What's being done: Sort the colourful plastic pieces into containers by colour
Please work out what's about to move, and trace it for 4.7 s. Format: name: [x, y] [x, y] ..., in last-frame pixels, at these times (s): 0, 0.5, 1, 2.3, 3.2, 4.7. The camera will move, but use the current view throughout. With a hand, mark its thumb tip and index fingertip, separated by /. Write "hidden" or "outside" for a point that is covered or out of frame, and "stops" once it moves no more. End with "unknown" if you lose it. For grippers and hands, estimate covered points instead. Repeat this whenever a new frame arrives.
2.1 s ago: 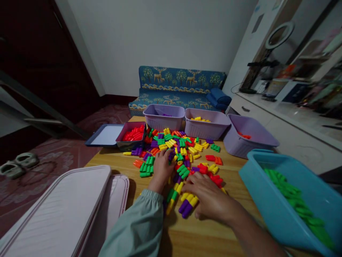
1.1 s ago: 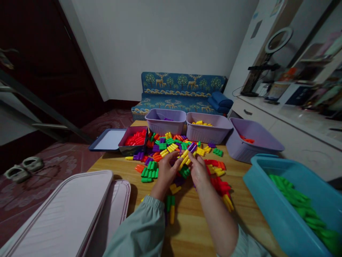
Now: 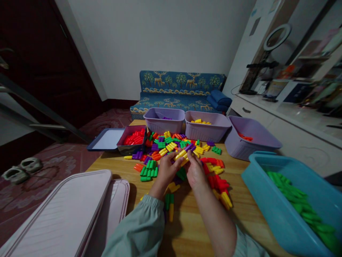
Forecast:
bunch of yellow plastic pieces: [182, 156] [181, 154] [183, 157] [181, 159] [193, 155] [172, 152]
purple plastic piece: [190, 148] [196, 184] stops
left hand: [184, 158]/[183, 155] [178, 155]/[178, 154] [180, 156]/[179, 157] [171, 154]/[170, 154] [163, 147]/[169, 155] [160, 146]/[169, 143]
right hand: [189, 150]/[186, 150] [193, 150]/[195, 147] [195, 149]/[195, 153] [185, 155]/[191, 153] [187, 152]/[191, 150] [176, 151]/[178, 147]

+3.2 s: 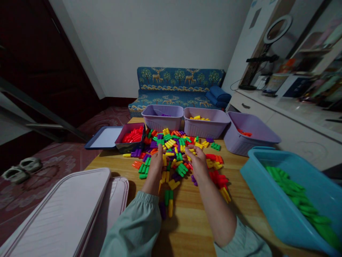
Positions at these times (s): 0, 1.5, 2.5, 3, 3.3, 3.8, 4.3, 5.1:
bunch of yellow plastic pieces: [191, 151] [170, 149] [178, 153] [195, 141] [200, 115] [198, 115] hidden hidden
bunch of green plastic pieces: [145, 168] [145, 168] [145, 168] [145, 168] [145, 168] [145, 168] [145, 168] [153, 163]
left hand: [162, 144]/[168, 152] [159, 144]/[168, 140] [179, 150]/[177, 140] [180, 162]/[179, 152] [181, 164]/[177, 151] [181, 164]/[178, 151] [181, 164]/[178, 151] [154, 166]/[153, 158]
right hand: [186, 149]/[189, 147] [175, 148]/[177, 144] [178, 147]/[177, 144] [198, 135]/[198, 135] [205, 105]/[203, 106] [206, 105]/[198, 108] [192, 116]/[191, 116] [182, 145]/[180, 140]

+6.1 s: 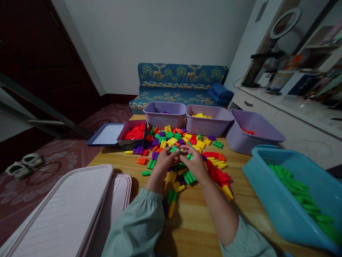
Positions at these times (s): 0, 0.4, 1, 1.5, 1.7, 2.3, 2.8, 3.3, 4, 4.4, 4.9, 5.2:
bunch of green plastic pieces: [175, 151] [171, 149] [171, 159] [172, 160] [168, 157] [169, 155] [177, 147] [190, 149] [184, 150] [210, 142] [301, 158] hidden
left hand: [181, 149]/[179, 148] [176, 148]/[171, 145] [161, 157]/[160, 155] [160, 168]/[163, 159] [161, 167]/[163, 158] [160, 155]/[161, 153] [179, 148]/[176, 148] [169, 143]/[167, 148] [179, 159]/[187, 148] [180, 157]/[182, 147] [176, 158]/[177, 148] [174, 167]/[177, 154]
right hand: [180, 156]/[180, 148] [185, 151]/[185, 149] [182, 156]/[179, 154] [178, 162]/[171, 151] [173, 168]/[165, 154] [175, 160]/[171, 156] [179, 149]/[178, 149] [187, 152]/[190, 149] [179, 150]/[179, 145] [213, 138]/[216, 141] [326, 175]/[324, 160] [298, 154]/[286, 142]

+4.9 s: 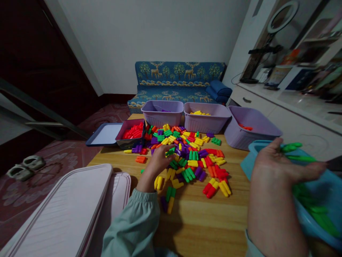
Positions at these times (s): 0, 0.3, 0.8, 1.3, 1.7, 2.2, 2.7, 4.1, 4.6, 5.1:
bunch of green plastic pieces: hidden [193, 156] [191, 155] [176, 148] [177, 147] [182, 149] [182, 149] hidden hidden hidden
bunch of yellow plastic pieces: hidden hidden hidden hidden hidden hidden hidden [192, 164] [191, 164] [182, 154]
left hand: [175, 155]/[175, 146] [173, 164]/[175, 151] [170, 162]/[172, 151] [182, 147]/[177, 155] [177, 143]/[176, 150] [178, 154]/[180, 157] [178, 153]/[182, 149] [173, 158]/[174, 152] [173, 163]/[173, 154] [174, 158]/[174, 157]
right hand: [320, 167]/[318, 153] [293, 148]/[281, 137] [189, 158]/[191, 150] [180, 146]/[177, 148] [181, 147]/[182, 147] [176, 150]/[180, 144] [180, 148]/[179, 149] [310, 167]/[297, 149] [190, 170]/[191, 165] [184, 155]/[182, 155]

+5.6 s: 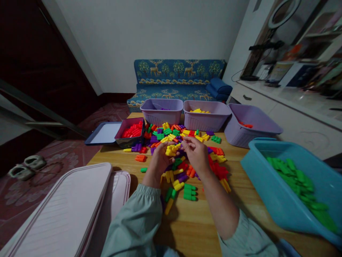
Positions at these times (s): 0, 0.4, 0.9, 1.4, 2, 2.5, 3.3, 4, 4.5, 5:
bunch of yellow plastic pieces: [173, 150] [172, 150] [174, 150] [174, 150] [179, 149] [176, 148] [175, 145] [175, 147] [173, 145] [181, 149]
left hand: [169, 143]/[174, 143] [176, 147]/[175, 145] [179, 148]/[176, 147] [176, 148]/[175, 146] [181, 146]/[182, 146] [186, 148]/[182, 146] [178, 143]/[174, 144] [175, 139]/[180, 143] [174, 142]/[176, 138] [186, 152]/[188, 138]
right hand: [184, 142]/[182, 138] [194, 152]/[191, 143] [193, 153]/[190, 149] [195, 153]/[190, 149] [177, 156]/[177, 142] [180, 155]/[180, 149] [180, 147]/[177, 141] [178, 146]/[180, 143] [181, 141]/[178, 144] [180, 143]/[178, 144]

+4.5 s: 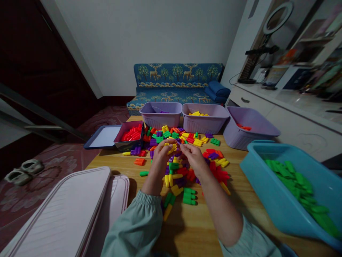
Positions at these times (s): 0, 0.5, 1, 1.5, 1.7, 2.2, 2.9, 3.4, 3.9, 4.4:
bunch of yellow plastic pieces: [172, 148] [180, 152] [195, 149] [189, 150] [187, 150] [185, 151] [180, 152] [187, 152] [212, 97] hidden
left hand: [173, 145]/[175, 141] [185, 156]/[187, 141] [165, 174]/[171, 167] [179, 163]/[181, 156] [176, 165]/[179, 157] [175, 161]/[176, 159] [178, 148]/[178, 150] [173, 145]/[171, 139] [168, 145]/[172, 140] [170, 145]/[174, 141]
right hand: [180, 144]/[177, 147] [179, 146]/[177, 147] [192, 142]/[193, 144] [185, 146]/[186, 146] [185, 146]/[186, 146] [184, 147]/[185, 148] [176, 153]/[177, 147] [187, 146]/[186, 145] [218, 91]/[209, 93] [219, 91]/[208, 100]

